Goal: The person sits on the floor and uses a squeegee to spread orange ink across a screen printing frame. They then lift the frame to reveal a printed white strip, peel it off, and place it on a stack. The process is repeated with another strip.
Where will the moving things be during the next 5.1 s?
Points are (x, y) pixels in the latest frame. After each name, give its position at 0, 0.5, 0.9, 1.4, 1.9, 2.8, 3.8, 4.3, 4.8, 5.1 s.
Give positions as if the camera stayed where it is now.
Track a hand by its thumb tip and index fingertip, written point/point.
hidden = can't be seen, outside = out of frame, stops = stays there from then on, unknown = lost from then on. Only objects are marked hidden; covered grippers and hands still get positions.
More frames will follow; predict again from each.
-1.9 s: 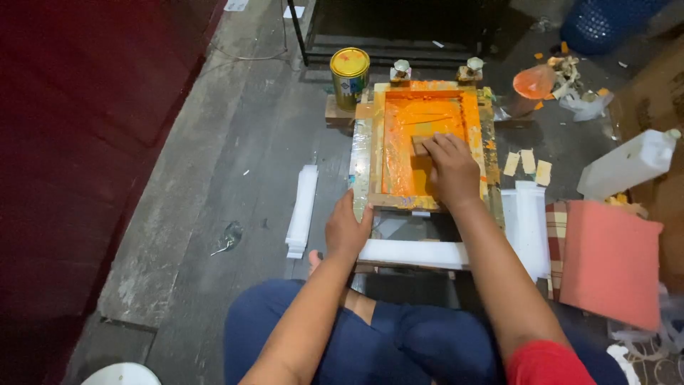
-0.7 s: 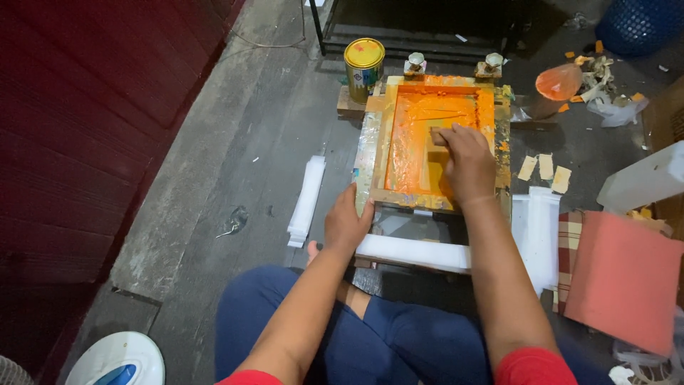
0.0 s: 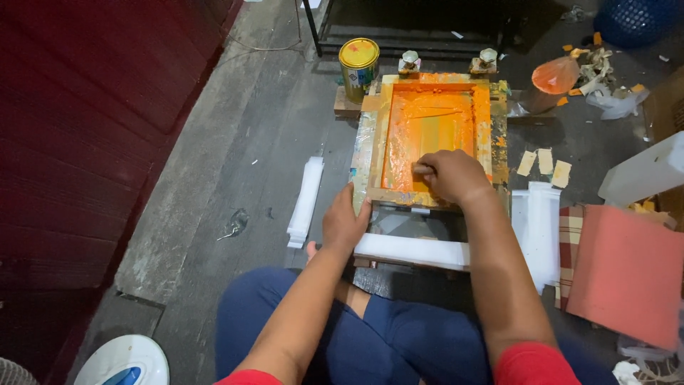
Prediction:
wooden squeegee: (432, 169) (434, 145) (430, 154) (426, 185) (432, 138) (423, 181) (427, 157) (422, 180) (482, 161) (505, 183)
right hand: (429, 177)/(420, 167) (434, 154)/(423, 140) (429, 166)/(422, 153) (428, 194)/(417, 183) (435, 148)/(426, 135) (427, 188)/(421, 187) (427, 169)/(420, 155) (424, 185)/(419, 185) (498, 179)/(480, 153) (516, 199)/(506, 175)

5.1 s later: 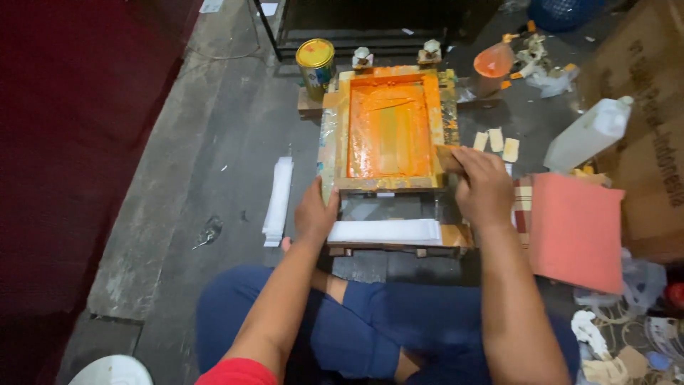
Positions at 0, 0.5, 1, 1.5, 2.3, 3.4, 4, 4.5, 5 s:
wooden squeegee: (455, 159) (439, 163) (438, 165) (439, 167) (441, 162) (449, 134) (459, 90) stops
orange-inked wooden screen printing frame: (389, 128) (389, 128) (389, 128) (389, 128) (392, 127) (388, 114) (390, 90) stops
left hand: (336, 189)/(319, 178) (335, 188)/(318, 179) (336, 189)/(319, 179) (336, 189)/(319, 180) (336, 187)/(320, 178) (341, 191)/(320, 179) (332, 187)/(321, 180) (360, 178)/(347, 177) (400, 182)/(369, 173)
right hand: (467, 173)/(455, 152) (443, 176)/(433, 158) (439, 184)/(431, 162) (427, 195)/(431, 163) (429, 188)/(432, 165) (430, 165)/(442, 145) (435, 122)/(451, 88) stops

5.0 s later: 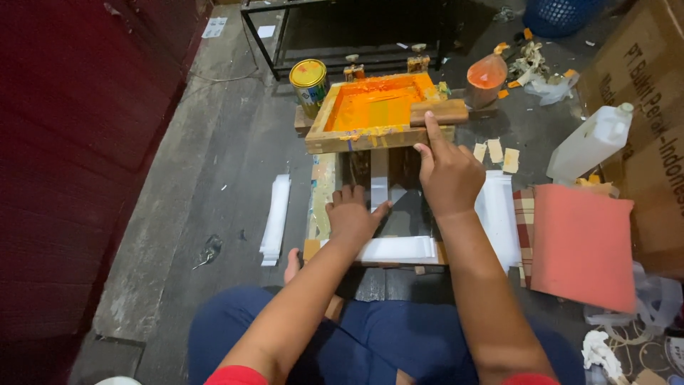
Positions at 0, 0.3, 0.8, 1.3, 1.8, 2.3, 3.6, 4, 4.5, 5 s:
wooden squeegee: (439, 112) (440, 114) (444, 117) (446, 119) (444, 121) (442, 125) (422, 176) (417, 185) stops
orange-inked wooden screen printing frame: (376, 111) (376, 111) (381, 113) (383, 115) (382, 115) (380, 117) (372, 147) stops
translucent white strip: (379, 180) (377, 180) (378, 181) (386, 183) (381, 184) (375, 203) (324, 218) (321, 211) (336, 201) (335, 196)
left hand: (391, 202)/(360, 192) (383, 207)/(362, 197) (368, 209)/(356, 196) (366, 211)/(357, 199) (363, 215)/(359, 200) (365, 237)/(367, 222) (338, 250)/(340, 233) (340, 249)/(343, 231) (342, 249)/(343, 237) (342, 248)/(341, 237)
right hand: (417, 146)/(428, 113) (418, 147)/(428, 115) (418, 151)/(429, 117) (418, 152)/(430, 119) (419, 155)/(430, 121) (419, 158)/(429, 129) (385, 200)/(385, 170) (325, 241)/(328, 244) (335, 228)/(333, 226) (344, 207)/(354, 217)

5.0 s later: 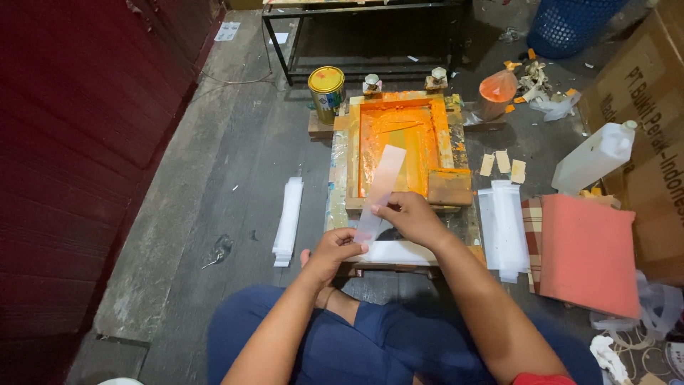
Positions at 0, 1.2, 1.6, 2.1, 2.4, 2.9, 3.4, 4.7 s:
translucent white strip: (379, 194) (386, 202) (386, 202) (389, 205) (391, 208) (392, 211) (388, 211) (373, 194)
left hand: (371, 247)/(369, 236) (373, 257)/(371, 244) (372, 255)/(368, 243) (374, 256)/(365, 248) (374, 254)/(363, 250) (370, 256)/(365, 250) (365, 240)/(369, 236) (359, 235)/(354, 214)
right hand: (374, 208)/(383, 217) (400, 178)/(396, 177) (404, 177)/(402, 173) (400, 179)/(403, 172) (396, 180)/(401, 171) (398, 179)/(397, 166) (404, 180)/(399, 162) (361, 230)/(360, 216)

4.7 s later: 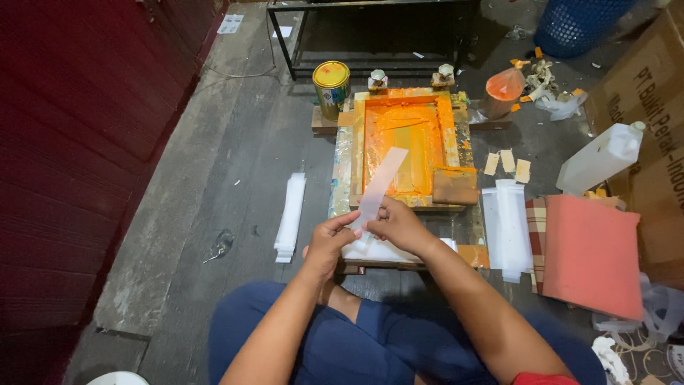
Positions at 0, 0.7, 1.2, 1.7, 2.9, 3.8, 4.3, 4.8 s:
translucent white strip: (377, 190) (392, 204) (402, 209) (404, 209) (372, 214) (275, 202) (268, 199) (268, 206)
left hand: (363, 232)/(358, 211) (367, 243)/(367, 223) (372, 250)/(374, 229) (372, 249)/(373, 230) (341, 230)/(342, 219) (278, 228)/(283, 215) (280, 225)/(286, 213) (282, 228)/(287, 220)
right hand: (365, 226)/(364, 213) (399, 195)/(403, 182) (432, 179)/(434, 153) (438, 178)/(437, 166) (420, 196)/(423, 188) (302, 168)/(294, 160) (284, 167)/(277, 162) (280, 185)/(273, 179)

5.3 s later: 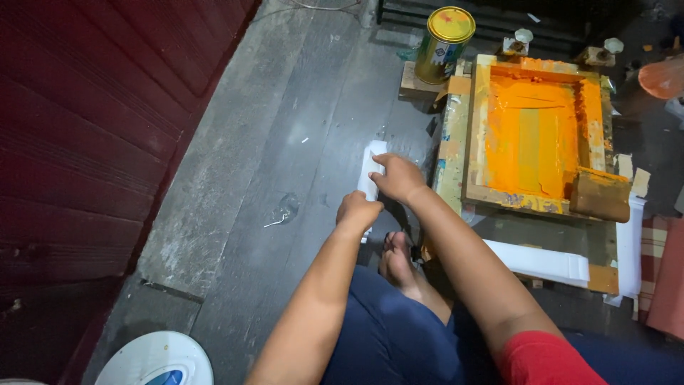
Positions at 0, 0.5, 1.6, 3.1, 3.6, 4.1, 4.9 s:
translucent white strip: (371, 184) (370, 184) (417, 206) stops
translucent white strip: hidden hidden (517, 261) (517, 261) (521, 258) (530, 255) (544, 246)
left hand: (377, 210)/(365, 200) (374, 210)/(358, 203) (411, 209)/(393, 189) (489, 269)/(484, 241) (490, 269)/(488, 242) (504, 275)/(492, 249) (531, 286)/(534, 278)
right hand: (374, 173)/(374, 157) (367, 182)/(373, 160) (530, 234)/(532, 197) (590, 281)/(579, 258) (589, 275)/(588, 262) (615, 267)/(609, 265) (610, 238)/(605, 229)

